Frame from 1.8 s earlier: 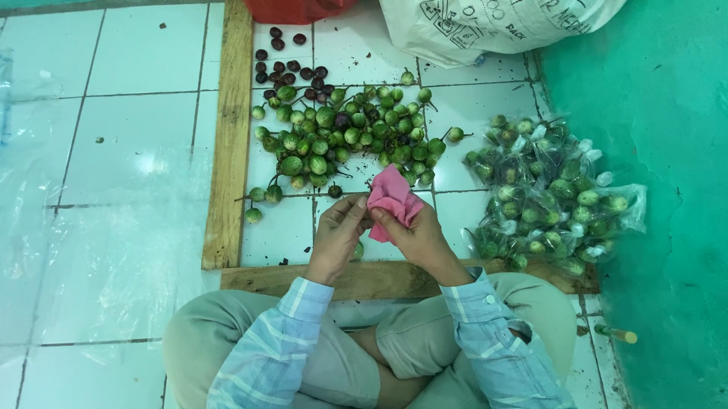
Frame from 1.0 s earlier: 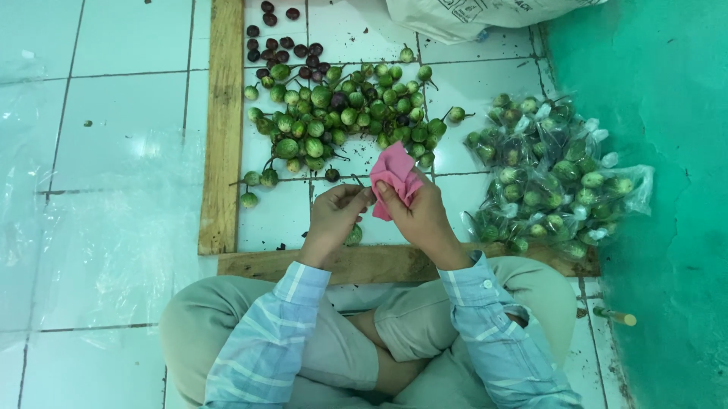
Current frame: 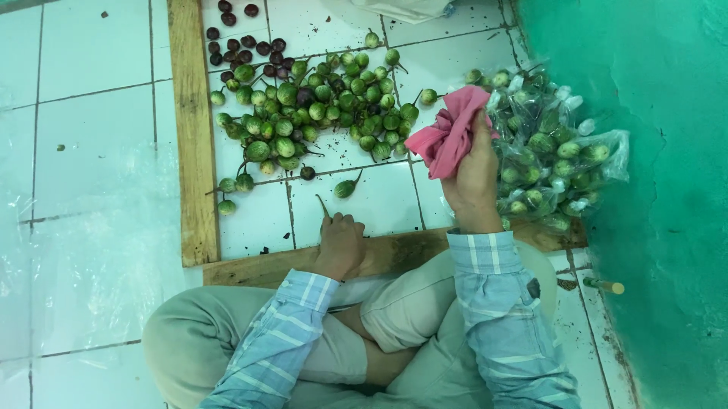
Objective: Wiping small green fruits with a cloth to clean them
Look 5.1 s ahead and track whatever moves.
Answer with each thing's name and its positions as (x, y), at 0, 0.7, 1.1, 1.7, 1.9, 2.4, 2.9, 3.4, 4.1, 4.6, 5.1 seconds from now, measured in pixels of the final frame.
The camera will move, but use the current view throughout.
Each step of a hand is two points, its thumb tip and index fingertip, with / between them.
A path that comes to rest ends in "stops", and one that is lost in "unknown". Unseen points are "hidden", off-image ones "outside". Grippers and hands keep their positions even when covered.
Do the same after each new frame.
pink cloth: (448, 132) (452, 134) (454, 135) (451, 139) (426, 154) (331, 218) (344, 230) (342, 241) (354, 214) (334, 168) (349, 166)
small green fruit: (382, 151) (382, 151) (391, 152) (405, 154) (379, 176) (316, 240) (328, 241) (331, 252) (336, 228) (322, 190) (328, 180)
left hand: (357, 239)/(357, 238) (374, 193)/(370, 183) (403, 171)/(402, 159) (405, 161)/(406, 147) (383, 182)/(376, 170) (339, 237)/(332, 222) (331, 230)/(332, 223) (331, 229)/(333, 232) (335, 240)/(335, 204) (331, 187)/(333, 175) (333, 178)/(332, 164)
right hand: (484, 109)/(456, 112) (479, 109)/(458, 119) (480, 112)/(463, 119) (479, 120)/(462, 131) (439, 133)/(426, 147) (313, 230)/(332, 225) (329, 235)/(334, 219) (331, 245)/(340, 230) (338, 223)/(349, 245) (327, 185)/(330, 185) (336, 171)/(338, 186)

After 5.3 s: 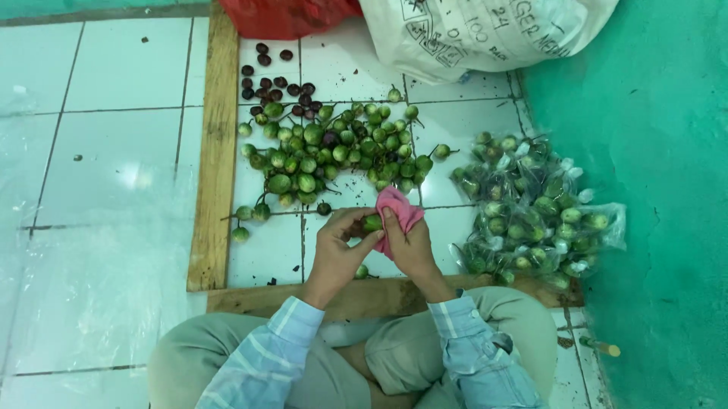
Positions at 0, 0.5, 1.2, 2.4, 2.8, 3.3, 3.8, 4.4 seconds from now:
pink cloth: (398, 216) (384, 213) (389, 212) (399, 214) (383, 221) (395, 219) (387, 217) (386, 212)
left hand: (379, 231)/(374, 209) (374, 231)/(367, 206) (371, 229)/(372, 208) (380, 232)/(372, 204) (379, 233)/(367, 207) (381, 234)/(375, 213) (376, 232)/(369, 207) (359, 217)/(360, 206)
right hand: (387, 213)/(384, 222) (372, 223)/(371, 220) (379, 224)/(378, 233) (384, 211)/(382, 229) (371, 226)/(372, 238) (390, 218)/(385, 234) (374, 223)/(375, 222) (373, 216)/(369, 217)

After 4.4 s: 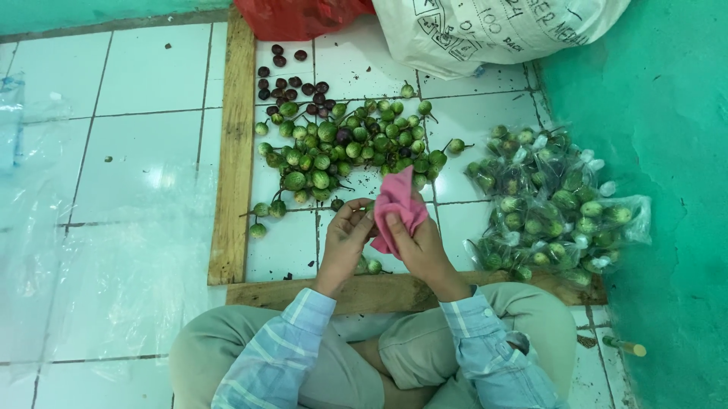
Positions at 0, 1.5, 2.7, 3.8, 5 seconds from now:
pink cloth: (398, 207) (399, 219) (407, 215) (407, 226) (402, 229)
small green fruit: (378, 217) (381, 220) (384, 216) (332, 236) (332, 260)
left hand: (372, 213)/(373, 202) (386, 226)/(384, 207) (387, 226)/(382, 205) (332, 245)/(329, 236) (339, 295)/(329, 284)
right hand: (386, 210)/(382, 213) (379, 213)/(391, 237) (395, 201)/(390, 215) (401, 251)/(415, 236) (373, 277)/(381, 260)

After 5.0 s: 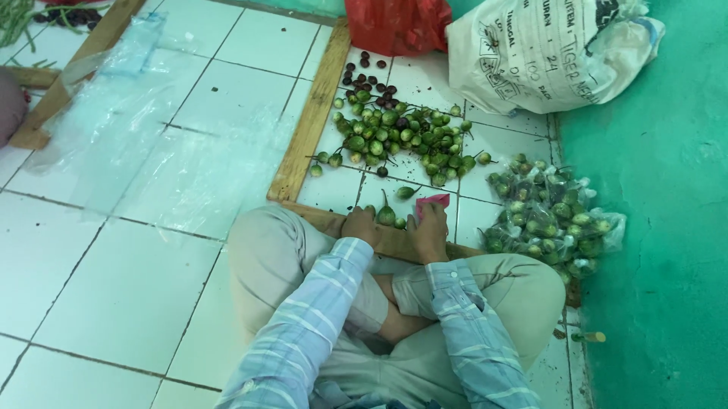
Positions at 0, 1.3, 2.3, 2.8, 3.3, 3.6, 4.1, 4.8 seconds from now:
small clear plastic bag: hidden (250, 209) (353, 156) (418, 148) (421, 165) (412, 148) (417, 154) (399, 146)
left hand: (377, 226)/(370, 218) (236, 200)/(231, 200) (323, 163)/(339, 150) (408, 144)/(408, 144) (416, 156)/(421, 158) (405, 160)/(407, 164) (412, 170)/(409, 166) (386, 139)/(383, 142)
right hand: (411, 216)/(419, 206) (250, 181)/(257, 188) (367, 146)/(367, 150) (426, 154)/(422, 148) (422, 170)/(421, 167) (426, 168)/(426, 163) (425, 175)/(432, 160) (390, 204)/(392, 188)

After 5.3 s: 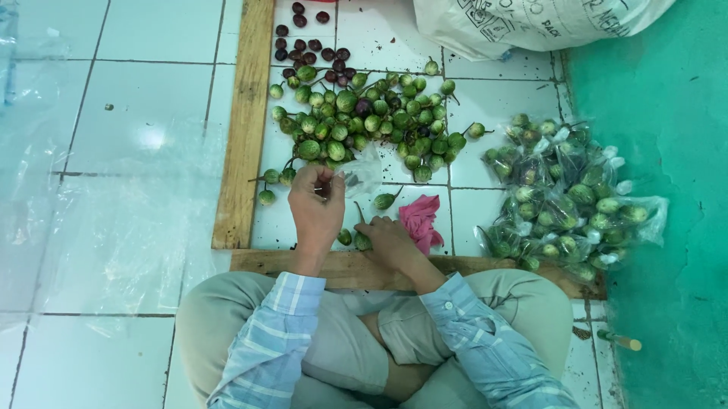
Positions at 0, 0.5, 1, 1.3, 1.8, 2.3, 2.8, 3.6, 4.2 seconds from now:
large green fruit with long stem: (363, 240) (363, 240) (363, 240) (363, 240) (363, 240) (363, 240) (364, 237) (399, 221) (380, 212)
small pale green fruit: hidden hidden (383, 239) (402, 197) (379, 199) (381, 193) (365, 204) (362, 202) hidden
small clear plastic bag: (361, 175) (359, 175) (353, 179) (362, 183) (376, 178) (373, 180) (367, 200) (367, 198) (380, 199)
left hand: (335, 173)/(332, 178) (332, 172)/(331, 177) (332, 170)/(329, 171) (340, 171)/(340, 170) (368, 181)/(373, 176) (374, 186)/(379, 183) (353, 176)/(358, 173) (352, 178)/(356, 173) (373, 187)/(379, 183)
right hand: (367, 251)/(357, 230) (381, 240)/(373, 220) (384, 246)/(383, 239) (404, 207)/(395, 186) (382, 205)/(374, 183) (383, 204)/(390, 194) (367, 230)/(372, 221) (405, 223)/(389, 213) (378, 225)/(385, 201)

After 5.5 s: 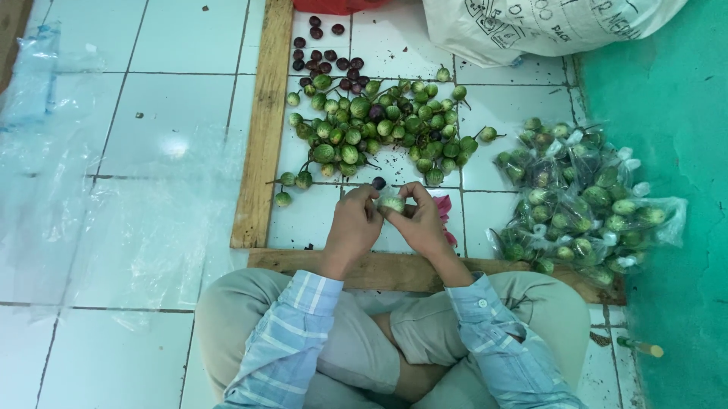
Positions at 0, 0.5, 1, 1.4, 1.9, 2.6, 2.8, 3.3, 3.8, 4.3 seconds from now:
large green fruit with long stem: (390, 203) (389, 205) (391, 213) (393, 207) (403, 194) (393, 211) (397, 214) (390, 208) (381, 209) (383, 214)
left hand: (372, 208)/(376, 195) (380, 206)/(389, 194) (387, 210)/(395, 195) (380, 213)/(384, 200) (393, 224)/(393, 210) (383, 212)/(384, 212) (381, 208)/(379, 206) (385, 191)/(389, 187) (373, 183)/(378, 179) (374, 188)/(378, 186)
right hand: (386, 210)/(398, 201) (395, 205)/(397, 215) (386, 218)/(382, 201) (399, 217)/(386, 192) (408, 203)/(416, 184) (404, 211)/(410, 218) (413, 209)/(412, 211) (406, 199)/(408, 190) (352, 258)/(353, 235) (348, 247)/(353, 239)

